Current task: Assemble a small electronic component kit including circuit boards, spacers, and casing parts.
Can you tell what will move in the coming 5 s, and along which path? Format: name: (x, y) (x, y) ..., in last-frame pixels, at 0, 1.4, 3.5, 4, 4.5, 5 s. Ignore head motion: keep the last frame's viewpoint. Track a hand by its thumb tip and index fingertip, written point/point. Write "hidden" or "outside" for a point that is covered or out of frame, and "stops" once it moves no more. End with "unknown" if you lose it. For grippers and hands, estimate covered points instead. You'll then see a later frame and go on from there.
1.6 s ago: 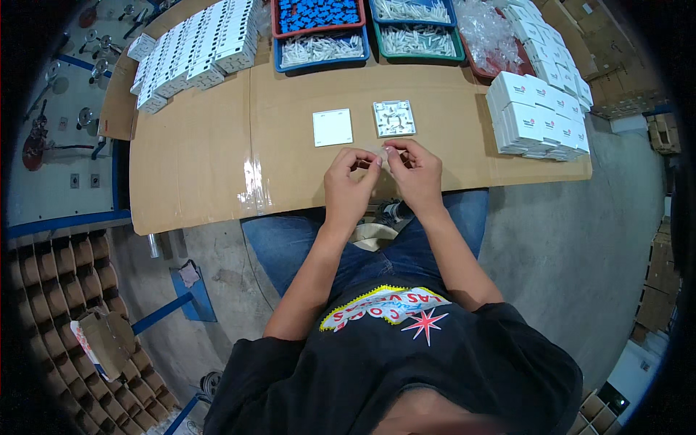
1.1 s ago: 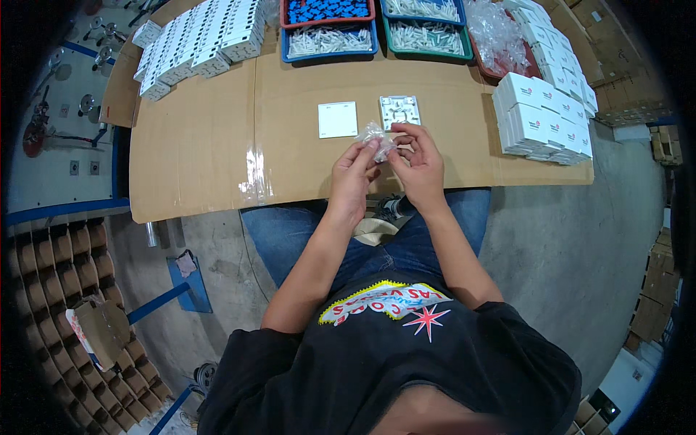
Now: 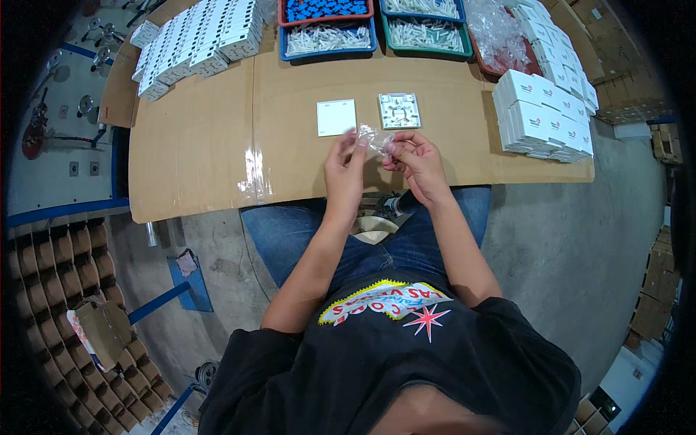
small clear plastic bag: (374, 141) (372, 156) (320, 147) (332, 148) stops
small white plastic spacer: hidden hidden hidden hidden (366, 35) (347, 128)
left hand: (363, 142)/(353, 130) (380, 164)/(376, 144) (333, 145)/(324, 133) (343, 146)/(329, 135) (343, 145)/(327, 132) (346, 145)/(333, 127)
right hand: (393, 145)/(394, 140) (384, 157)/(376, 152) (377, 98)/(376, 87) (366, 36)/(364, 36) (363, 38)/(363, 36) (353, 127)/(351, 123)

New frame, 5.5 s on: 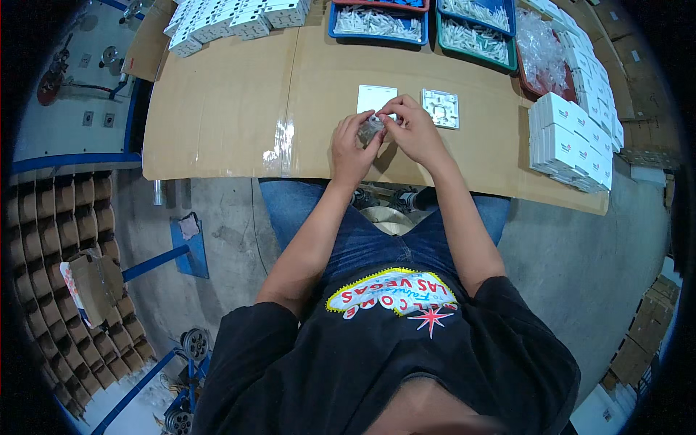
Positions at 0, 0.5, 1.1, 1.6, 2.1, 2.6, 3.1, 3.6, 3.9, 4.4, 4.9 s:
small white plastic spacer: hidden hidden hidden hidden hidden (499, 23) (396, 119) (381, 121) (380, 123) hidden hidden
right hand: (383, 119)/(381, 118) (375, 124)/(374, 126) (375, 123)/(371, 125) (448, 64)/(447, 62) (482, 18)/(482, 15) (492, 17)/(493, 16) (405, 119)/(404, 110) (388, 125)/(386, 119) (388, 124)/(387, 122) (382, 124)/(384, 131) (382, 124)/(379, 131)

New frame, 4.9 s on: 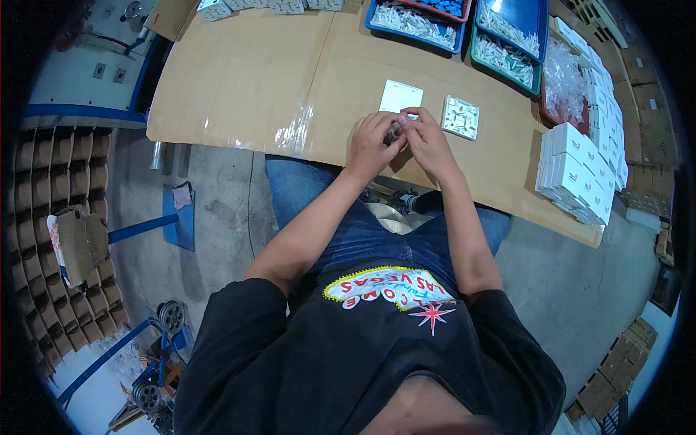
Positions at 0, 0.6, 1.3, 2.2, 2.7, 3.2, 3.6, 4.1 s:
small white plastic spacer: hidden hidden hidden (499, 64) (404, 124) (403, 119) hidden hidden
right hand: (402, 122)/(397, 128) (401, 126)/(396, 128) (509, 67)/(508, 63) (498, 64)/(496, 62) (412, 129)/(411, 122) (410, 121)/(408, 116) (401, 123)/(398, 125) (413, 102)/(408, 109)

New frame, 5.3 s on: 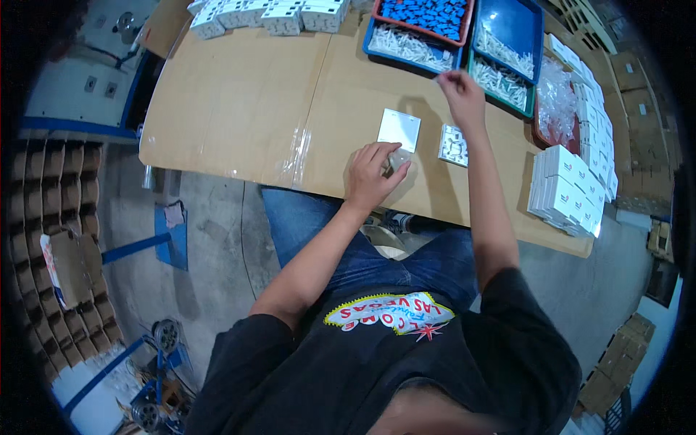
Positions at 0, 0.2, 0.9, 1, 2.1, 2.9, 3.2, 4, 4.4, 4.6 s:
small clear plastic bag: (397, 161) (401, 161) (397, 161) (399, 160) (394, 163) (393, 159) (389, 158) (381, 159) (369, 151) (378, 136)
small white plastic spacer: (436, 79) (419, 147) (410, 156) (410, 155) hidden hidden hidden hidden hidden hidden
small white plastic spacer: hidden hidden hidden hidden hidden hidden hidden (513, 65) (523, 76) (513, 85)
left hand: (406, 165)/(399, 148) (407, 167)/(401, 149) (404, 166)/(401, 146) (405, 167)/(402, 147) (404, 167)/(401, 149) (401, 170)/(396, 150) (400, 163)/(393, 147) (391, 157)/(387, 146) (367, 137)/(376, 137) (364, 117)/(388, 117)
right hand: (440, 81)/(441, 77) (425, 144)/(425, 140) (414, 157)/(415, 150) (413, 157)/(414, 150) (405, 154)/(401, 157) (400, 156)/(393, 159) (449, 112)/(444, 109) (509, 63)/(509, 65) (523, 81)/(521, 79) (515, 97)/(514, 89)

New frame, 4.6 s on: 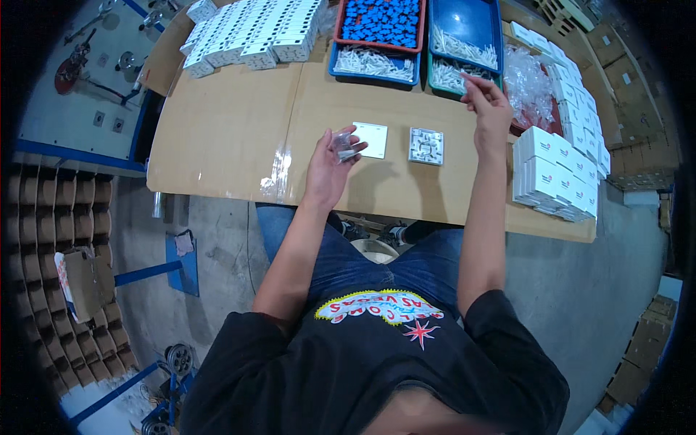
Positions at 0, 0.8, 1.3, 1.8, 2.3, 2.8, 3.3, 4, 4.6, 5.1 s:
small clear plastic bag: (344, 147) (375, 155) (377, 161) (379, 143) (361, 138) (356, 142) stops
left hand: (327, 131)/(352, 128) (360, 138)/(386, 134) (363, 133)/(394, 140) (378, 141)/(382, 135) (353, 133)/(360, 127) (345, 135)/(349, 128) (340, 136)/(345, 129) (345, 134)/(349, 128) (348, 135)/(353, 129) (350, 137)/(353, 132)
right hand: (467, 84)/(466, 78) (386, 131)/(387, 124) (395, 150)/(395, 147) (400, 148)/(400, 128) (385, 138)/(383, 130) (374, 136)/(375, 132) (368, 139)/(368, 132) stops

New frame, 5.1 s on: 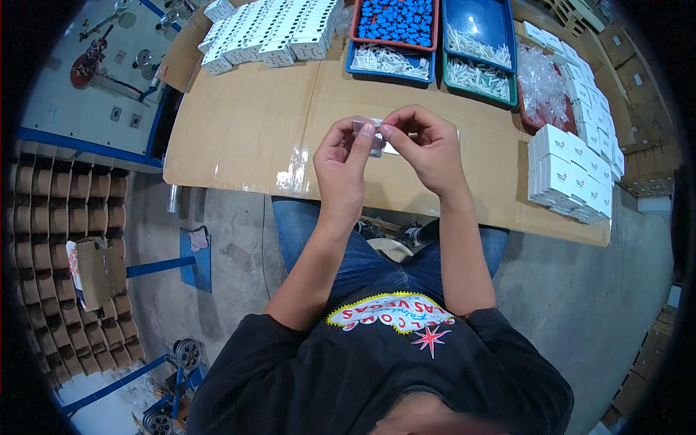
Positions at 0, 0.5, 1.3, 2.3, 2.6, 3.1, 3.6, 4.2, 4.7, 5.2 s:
small clear plastic bag: (370, 136) (371, 137) (374, 138) (424, 156) (434, 146) (436, 146) (436, 147) (442, 150) stops
left hand: (367, 127)/(370, 123) (366, 127)/(368, 122) (365, 125)/(368, 123) (416, 158)/(417, 148) (428, 146)/(427, 139) (431, 144)/(429, 139) (433, 149)/(432, 144) (437, 158)/(439, 148) (435, 151)/(435, 145) (439, 157)/(438, 152)
right hand: (383, 131)/(384, 125) (383, 132)/(384, 127) (380, 131)/(382, 129) (429, 167)/(428, 156) (441, 151)/(441, 144) (445, 148)/(446, 138) (448, 146)/(448, 140) (450, 150)/(450, 145) stops

